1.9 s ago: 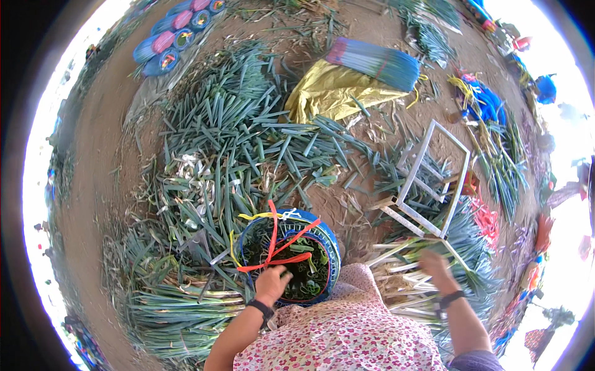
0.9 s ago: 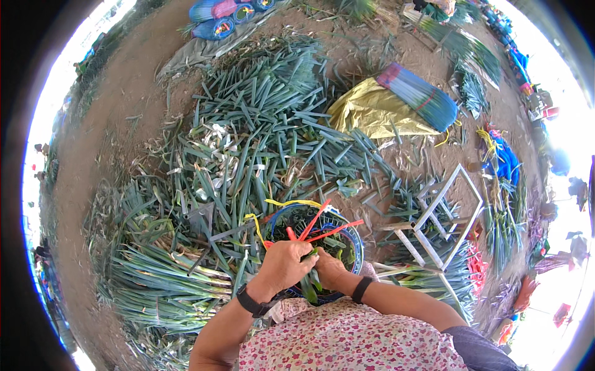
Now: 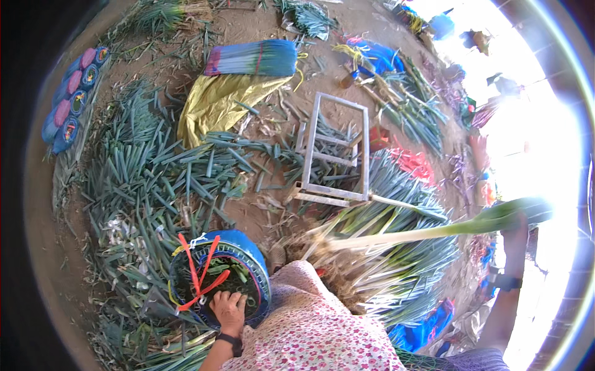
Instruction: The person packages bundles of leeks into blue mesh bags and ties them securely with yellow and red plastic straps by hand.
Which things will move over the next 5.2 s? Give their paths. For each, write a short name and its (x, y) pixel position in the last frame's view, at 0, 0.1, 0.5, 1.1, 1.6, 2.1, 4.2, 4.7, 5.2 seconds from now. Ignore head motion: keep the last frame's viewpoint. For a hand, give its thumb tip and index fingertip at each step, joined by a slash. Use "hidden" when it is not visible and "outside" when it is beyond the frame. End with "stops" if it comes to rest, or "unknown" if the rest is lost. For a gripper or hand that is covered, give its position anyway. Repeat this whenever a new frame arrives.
leek bundle in blue mesh bag: (221, 278) (224, 278) (221, 283) (231, 286) (238, 284) (246, 279) (227, 287) (219, 282) (228, 275)
single leek: (437, 232) (451, 222) (366, 219) hidden hidden hidden hidden hidden hidden
left hand: (245, 299)/(239, 297) (247, 296)/(243, 296) (183, 301)/(171, 296) (195, 318)/(201, 307) (220, 325)/(225, 318) (221, 318)/(225, 312) (203, 334)/(209, 325) (209, 321)/(201, 319) (221, 315)/(221, 319)
right hand: (518, 217)/(511, 209) (502, 223)/(496, 217) (282, 237)/(281, 231) (239, 258)/(231, 251) (233, 263)/(224, 259) (206, 186)/(207, 186) (215, 243)/(220, 239) (222, 247)/(219, 241) (254, 234)/(254, 229)

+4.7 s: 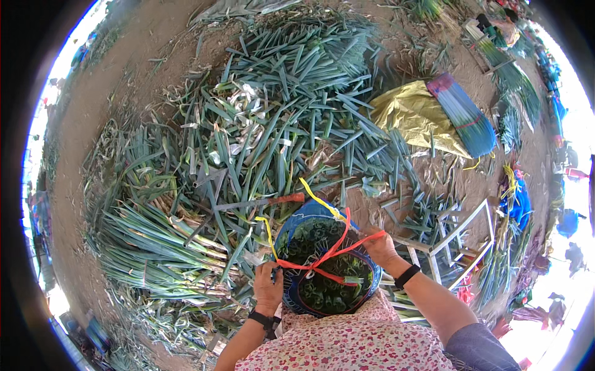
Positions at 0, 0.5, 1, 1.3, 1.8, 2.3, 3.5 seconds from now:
left hand: (278, 273)/(274, 265) (289, 275)/(275, 271) (280, 282)/(275, 280) (272, 277)/(276, 279) (271, 271)/(277, 277) (283, 278)/(287, 285) (275, 277)/(274, 276)
right hand: (362, 241)/(361, 232) (380, 251)/(379, 245) (376, 257)/(376, 253) (383, 252)/(377, 251) (379, 247)/(376, 249) (379, 259)/(379, 264) (376, 259)/(377, 255)

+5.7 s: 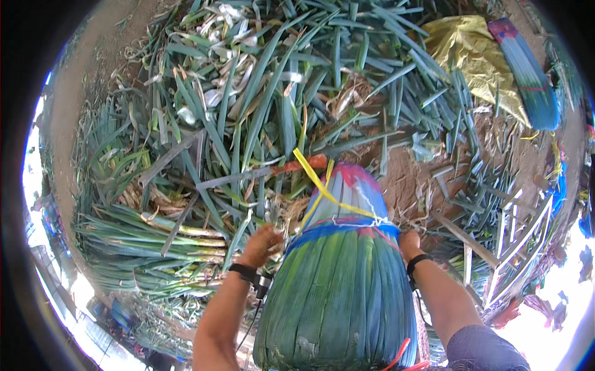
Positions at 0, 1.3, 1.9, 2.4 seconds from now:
leek bundle in blue mesh bag: (339, 274) (279, 241) (291, 234) (307, 232)
left hand: (272, 231)/(275, 227) (193, 278)/(202, 278) (285, 192)/(284, 196) (288, 188)/(286, 197)
right hand: (397, 240)/(401, 242) (372, 233)/(374, 232) (314, 263)/(315, 255) (338, 237)/(334, 234)

